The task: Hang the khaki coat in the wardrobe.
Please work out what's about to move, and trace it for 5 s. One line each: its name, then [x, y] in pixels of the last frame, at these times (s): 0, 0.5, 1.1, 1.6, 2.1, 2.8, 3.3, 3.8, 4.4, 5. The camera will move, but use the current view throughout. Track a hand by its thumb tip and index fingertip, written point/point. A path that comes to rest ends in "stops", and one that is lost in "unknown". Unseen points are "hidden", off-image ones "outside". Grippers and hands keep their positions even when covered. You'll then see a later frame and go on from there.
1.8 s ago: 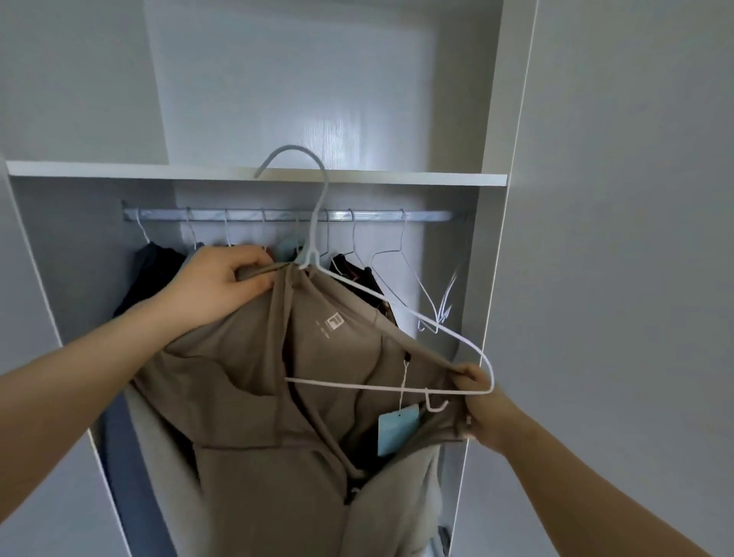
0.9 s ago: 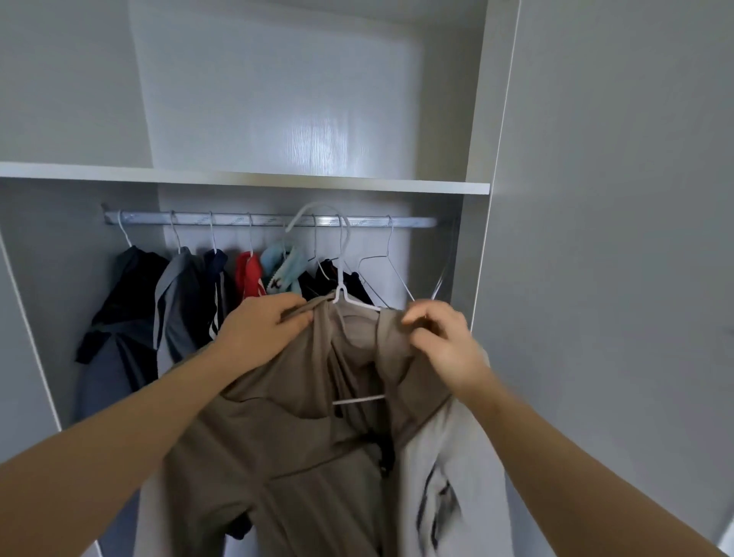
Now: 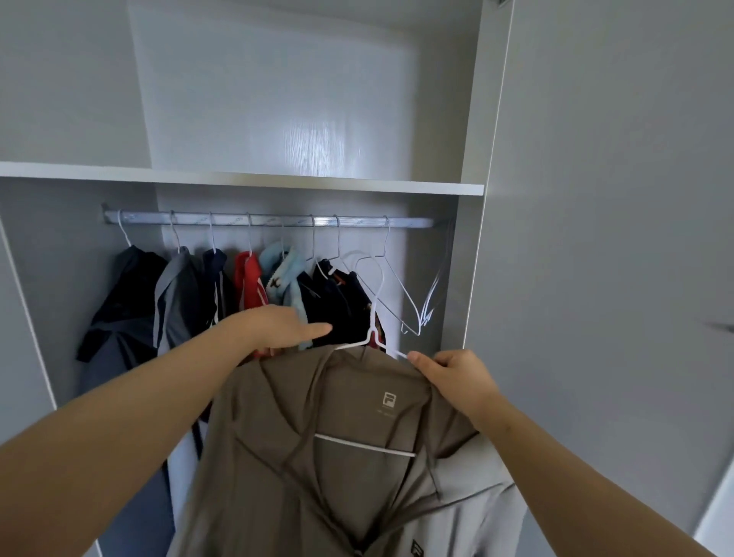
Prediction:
khaki zip coat: [356, 465] [354, 460] [354, 453] [360, 469] [369, 467] [339, 436] [330, 440] [362, 447] [465, 500] [531, 486]
white wire hanger: [374, 345] [375, 337] [367, 341] [378, 344] [376, 348] [348, 304] [351, 326] [356, 313] [454, 380] [492, 376]
left hand: [331, 326]/[298, 354] [290, 324]/[246, 323] [286, 268]/[285, 276] [340, 331]/[312, 349] [367, 360]/[356, 365] [342, 302]/[328, 323] [343, 321]/[326, 340] [346, 310]/[346, 314] [399, 343]/[398, 329] [396, 342]/[399, 338]
right hand: [408, 351]/[445, 386] [410, 345]/[435, 380] [404, 349]/[431, 385] [415, 345]/[453, 378] [412, 348]/[436, 368] [467, 342]/[495, 364] [435, 290]/[436, 293] [392, 321]/[408, 348] [471, 399]/[477, 409] [500, 401]/[496, 403]

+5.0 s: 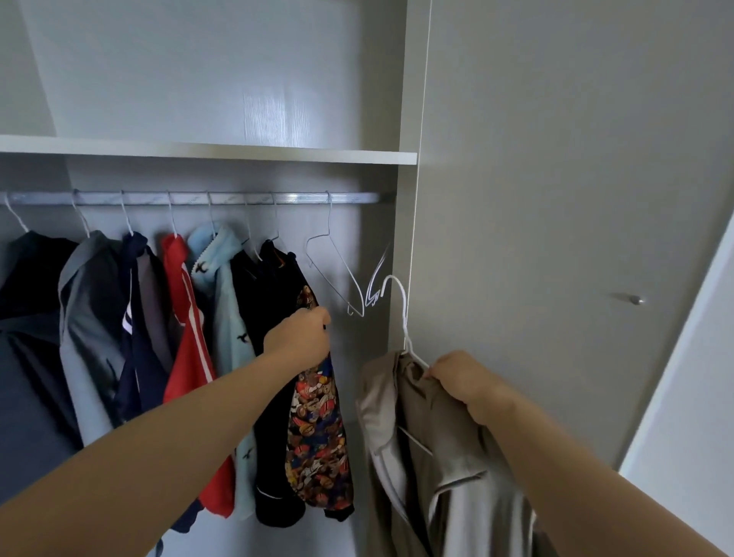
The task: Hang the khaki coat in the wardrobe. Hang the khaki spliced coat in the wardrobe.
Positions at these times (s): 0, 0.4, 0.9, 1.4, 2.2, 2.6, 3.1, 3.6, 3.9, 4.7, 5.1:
khaki zip coat: [436, 465] [358, 359] [309, 287] [305, 272] [317, 298] [317, 298] hidden hidden hidden hidden hidden
white wire hanger: [408, 354] [350, 300] [313, 237] [298, 223] [293, 228] [293, 228] hidden hidden hidden hidden hidden
left hand: [318, 323]/[324, 318] [310, 293]/[322, 281] [292, 259]/[288, 255] [290, 255]/[289, 254] [316, 261]/[320, 259] [409, 327]/[411, 327] outside unknown
right hand: [421, 378]/[418, 381] [359, 318]/[360, 323] [317, 261]/[320, 262] [309, 242]/[307, 239] [337, 270]/[330, 270] [420, 338]/[412, 335] outside unknown

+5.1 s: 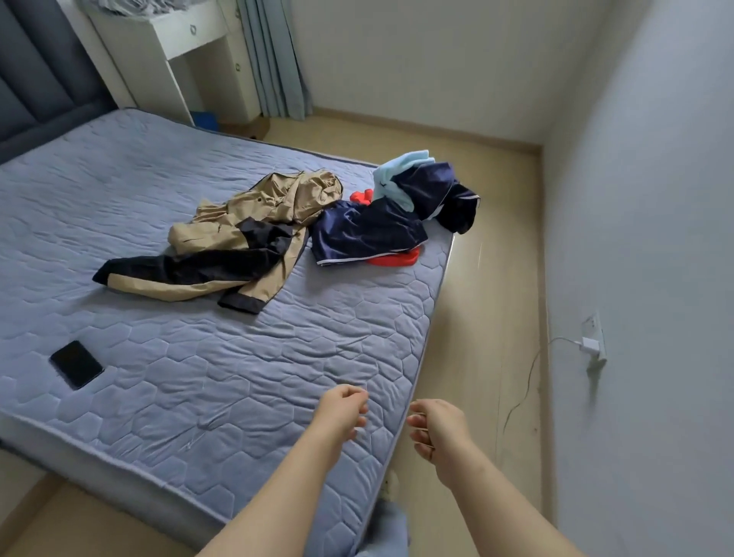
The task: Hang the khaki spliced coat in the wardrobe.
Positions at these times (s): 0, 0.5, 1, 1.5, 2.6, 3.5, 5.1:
khaki and black spliced coat: [235, 241] [235, 241] [235, 241] [235, 241] [257, 250] [279, 239] [295, 164]
navy satin shorts: [365, 232] [365, 232] [365, 232] [368, 222] [343, 226] [361, 207] [361, 207]
left hand: [364, 392]/[369, 398] [372, 243]/[376, 241] [394, 202]/[398, 198] [392, 227]/[396, 225] [298, 262]/[286, 257] [313, 247]/[317, 243] [318, 111]/[281, 83]
right hand: [410, 409]/[410, 407] [412, 255]/[412, 249] [415, 204]/[415, 198] [416, 215]/[419, 206] [339, 262]/[336, 256] [325, 226]/[328, 241] outside

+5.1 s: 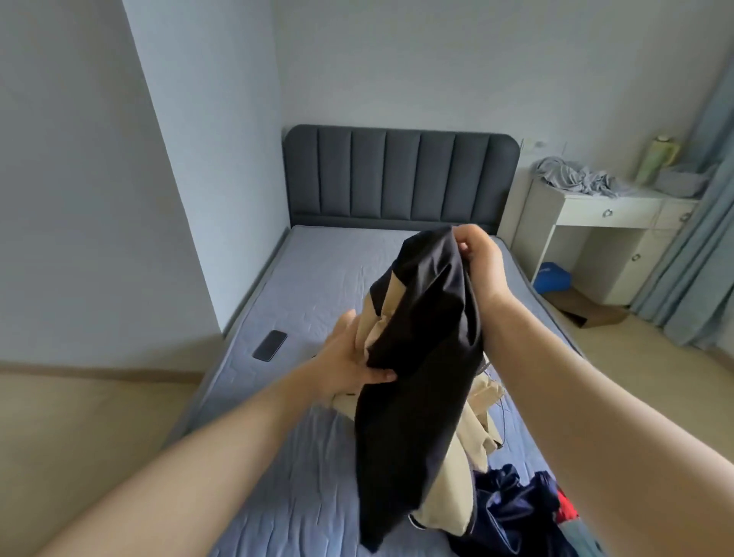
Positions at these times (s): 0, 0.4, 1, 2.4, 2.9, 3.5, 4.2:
khaki and black spliced coat: [424, 385] [389, 378] [339, 369] [100, 502] outside hidden outside
right hand: [441, 239]/[466, 261] [459, 295]/[463, 285] [405, 310]/[403, 289] [165, 466]/[184, 396] outside unknown

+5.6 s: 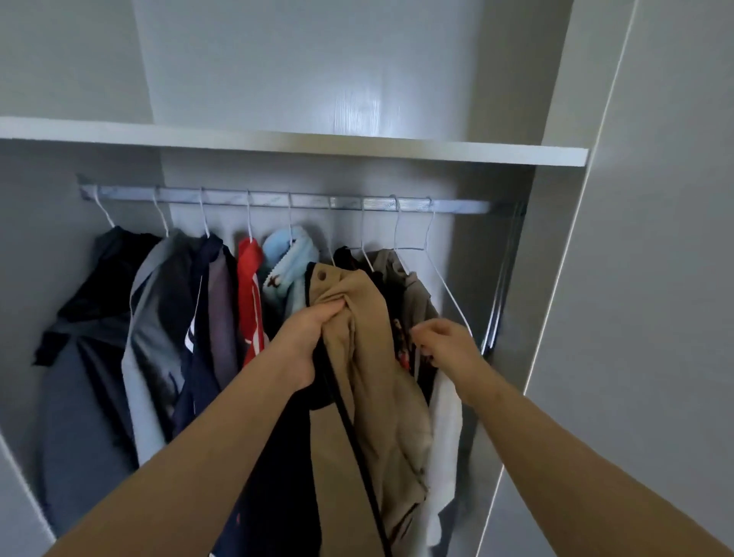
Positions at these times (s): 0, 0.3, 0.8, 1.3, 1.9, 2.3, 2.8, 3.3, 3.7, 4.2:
khaki and black spliced coat: [338, 419] [346, 387] [347, 374] [334, 392] [242, 534] outside outside outside outside outside
white wire hanger: [430, 264] [430, 267] [431, 263] [427, 269] [446, 422] outside outside outside outside outside
left hand: [346, 299]/[358, 311] [336, 284]/[349, 293] [329, 284]/[341, 290] [332, 301]/[343, 309] [309, 400]/[303, 424] [339, 458]/[343, 465] [298, 447]/[294, 462] [308, 431]/[320, 421] [356, 534]/[381, 537] outside
right hand: [412, 332]/[409, 335] [439, 304]/[450, 294] [442, 288]/[438, 300] [432, 319]/[431, 334] [395, 531]/outside outside outside outside outside outside

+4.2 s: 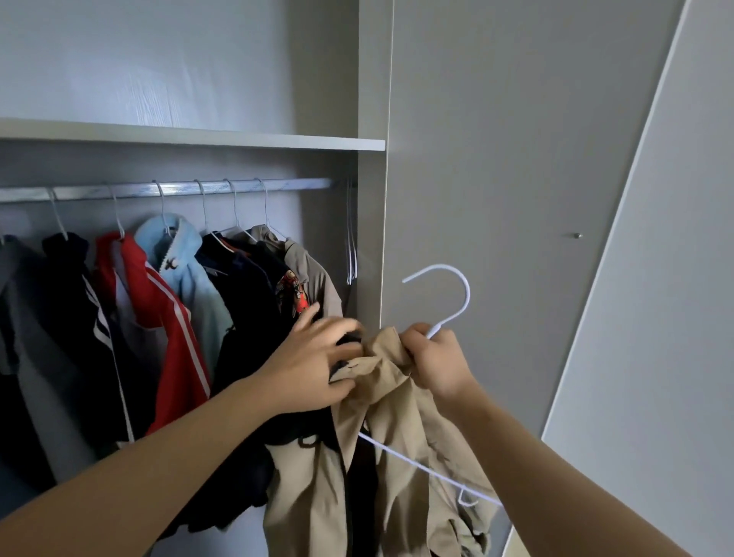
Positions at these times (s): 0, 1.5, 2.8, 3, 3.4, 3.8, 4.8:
khaki and black spliced coat: [361, 448] [230, 356] [291, 387] [295, 385] [308, 395] [351, 406] [349, 421]
white wire hanger: [424, 385] [306, 248] [305, 256] [321, 260] [342, 268] [367, 283] [382, 303]
left hand: [353, 381]/[357, 360] [235, 236]/[236, 206] [243, 277]/[236, 270] [252, 274]/[252, 260] [287, 285]/[285, 272] [326, 328]/[327, 321] [332, 328]/[316, 326]
right hand: [405, 343]/[421, 349] [331, 392]/[339, 394] [376, 227]/[369, 234] [375, 271]/[376, 299] [370, 267]/[378, 314] [403, 282]/[403, 321] [353, 328]/[356, 324]

